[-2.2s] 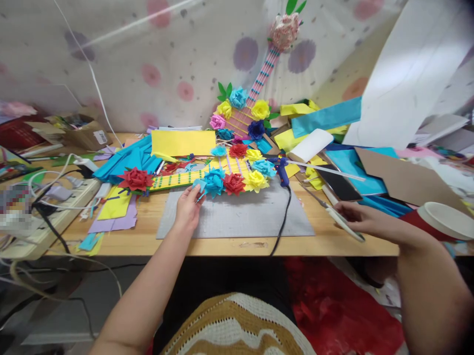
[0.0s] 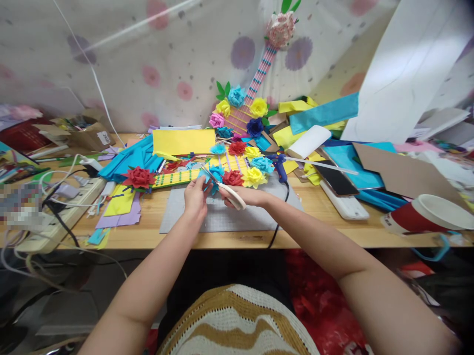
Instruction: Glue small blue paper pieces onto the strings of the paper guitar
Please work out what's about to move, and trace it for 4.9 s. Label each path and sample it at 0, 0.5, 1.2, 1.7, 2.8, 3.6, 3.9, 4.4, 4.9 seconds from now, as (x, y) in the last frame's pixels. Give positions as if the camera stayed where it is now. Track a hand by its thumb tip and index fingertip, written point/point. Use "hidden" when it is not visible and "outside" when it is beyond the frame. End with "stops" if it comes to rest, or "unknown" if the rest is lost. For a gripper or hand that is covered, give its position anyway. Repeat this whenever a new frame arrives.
white-handled scissors: (225, 189) (233, 189) (248, 185) (249, 189) (253, 191) (259, 194) (251, 173) (244, 174) (252, 165)
folded blue paper piece: (205, 177) (210, 176) hidden hidden hidden hidden hidden hidden (203, 192)
small blue paper strip: hidden hidden (226, 173) (228, 173) (229, 177) (232, 193) (239, 198) (236, 192) (238, 181)
left hand: (205, 176)/(202, 179) (215, 176)/(211, 178) (228, 171)/(224, 174) (228, 175)/(227, 177) (232, 178)/(228, 181) (237, 189)/(232, 192) (246, 197)/(240, 197) (241, 198)/(234, 184) (236, 182)/(236, 185)
right hand: (216, 192)/(226, 200) (225, 192)/(237, 203) (243, 192)/(247, 194) (244, 197)/(249, 197) (249, 201)/(255, 201) (256, 203)/(263, 204) (241, 195)/(248, 188) (238, 195)/(242, 187) (235, 178)/(245, 173)

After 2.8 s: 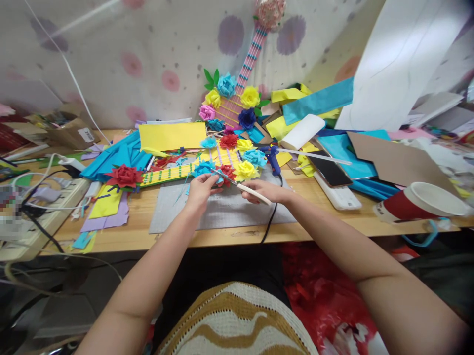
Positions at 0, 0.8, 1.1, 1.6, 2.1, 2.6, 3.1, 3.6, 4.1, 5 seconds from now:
white-handled scissors: (243, 187) (250, 190) (240, 169) (233, 170) (241, 160) (242, 175) (243, 189) (238, 183) stops
small blue paper strip: (218, 174) (222, 190) (229, 195) (225, 189) (228, 177) (217, 175) stops
left hand: (221, 174)/(217, 178) (227, 186)/(222, 189) (236, 194)/(230, 194) (231, 195)/(223, 181) (226, 179)/(226, 181) (216, 176)/(214, 178) stops
right hand: (239, 198)/(246, 198) (247, 200)/(254, 200) (230, 193)/(238, 184) (227, 192)/(231, 183) (224, 175)/(234, 168) unknown

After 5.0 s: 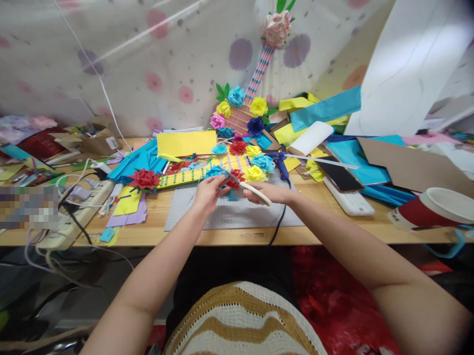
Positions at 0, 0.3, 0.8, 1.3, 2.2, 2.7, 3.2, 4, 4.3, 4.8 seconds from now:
white-handled scissors: (245, 185) (246, 187) (254, 189) (257, 191) (248, 174) (243, 170) (239, 171) (235, 149) (234, 148) (245, 148)
small blue paper strip: (226, 176) (227, 177) (231, 180) (232, 184) (235, 190) (234, 188) (233, 180) (225, 161) (225, 161) hidden
left hand: (225, 176)/(224, 177) (226, 176)/(224, 178) (232, 180)/(227, 183) (234, 184)/(232, 186) (238, 188)/(235, 188) (236, 184)/(234, 186) (240, 186)/(234, 181) (228, 163)/(213, 161) (226, 161)/(213, 162) (199, 173)/(198, 163)
right hand: (242, 195)/(246, 197) (243, 195)/(248, 197) (252, 198)/(259, 200) (255, 201)/(264, 201) (244, 195)/(250, 189) (236, 191)/(241, 183) (239, 190)/(237, 183) (225, 165)/(232, 160) (225, 165)/(231, 158) (238, 164)/(243, 158)

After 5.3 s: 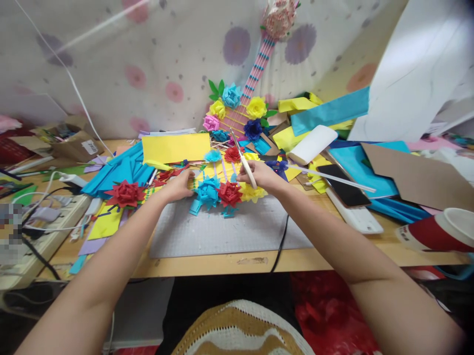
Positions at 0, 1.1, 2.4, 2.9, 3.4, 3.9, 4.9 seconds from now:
white-handled scissors: (244, 163) (247, 169) (245, 159) (233, 162) (217, 169) (212, 169) (317, 205)
yellow paper guitar with flowers: (211, 178) (211, 178) (214, 180) (211, 192) stops
left hand: (193, 193)/(196, 177) (195, 211)/(196, 211) (194, 185)/(195, 170) (187, 208)/(194, 188) (190, 191)/(192, 186) (214, 184)/(206, 176) (210, 185)/(201, 182)
right hand: (235, 182)/(242, 175) (235, 184)/(244, 176) (237, 174)/(244, 168) (230, 174)/(230, 168) (221, 182)/(222, 176) (215, 184)/(215, 176) (313, 208)/(314, 206)

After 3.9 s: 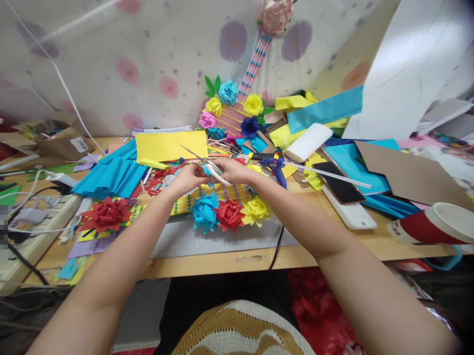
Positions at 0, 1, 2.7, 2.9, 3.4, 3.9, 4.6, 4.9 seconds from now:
white-handled scissors: (210, 167) (314, 202) hidden (292, 193) stops
blue hot glue gun: (276, 168) (276, 168) (275, 161) (284, 148) (237, 159) (237, 159) (231, 168) (230, 169)
left hand: (211, 182)/(203, 174) (207, 183)/(198, 181) (206, 183)/(204, 182) (206, 183)/(203, 183) (200, 181)/(195, 181) (201, 178)/(195, 177) (208, 183)/(200, 176) (209, 182)/(200, 177)
right hand: (213, 182)/(212, 174) (310, 206)/(310, 203) (273, 162)/(275, 163) (282, 149)/(282, 152) (240, 167)/(250, 171) (238, 168)/(240, 168) (230, 179)/(230, 175) (228, 180)/(228, 176)

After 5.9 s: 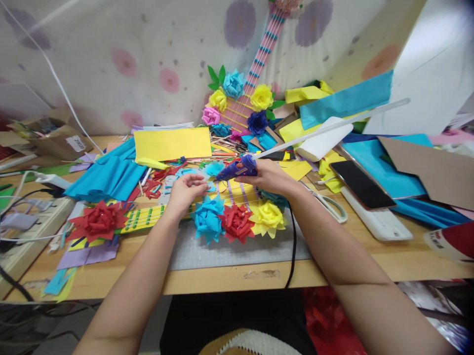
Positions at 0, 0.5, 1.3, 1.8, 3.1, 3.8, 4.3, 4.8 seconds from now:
blue hot glue gun: (240, 169) (239, 170) (240, 172) (282, 136) (307, 117) (305, 117) (303, 118) (295, 123)
left hand: (212, 185)/(203, 180) (212, 184)/(203, 179) (211, 184)/(203, 179) (212, 186)/(208, 183) (219, 176)/(222, 157) (223, 171)/(228, 144) (225, 172)/(227, 143) (218, 169)/(216, 150)
right hand: (236, 180)/(234, 175) (236, 181)/(235, 176) (236, 183)/(234, 177) (270, 152)/(275, 158) (299, 127)/(294, 140) (298, 126)/(290, 136) (296, 127)/(287, 138) (288, 133)/(286, 146)

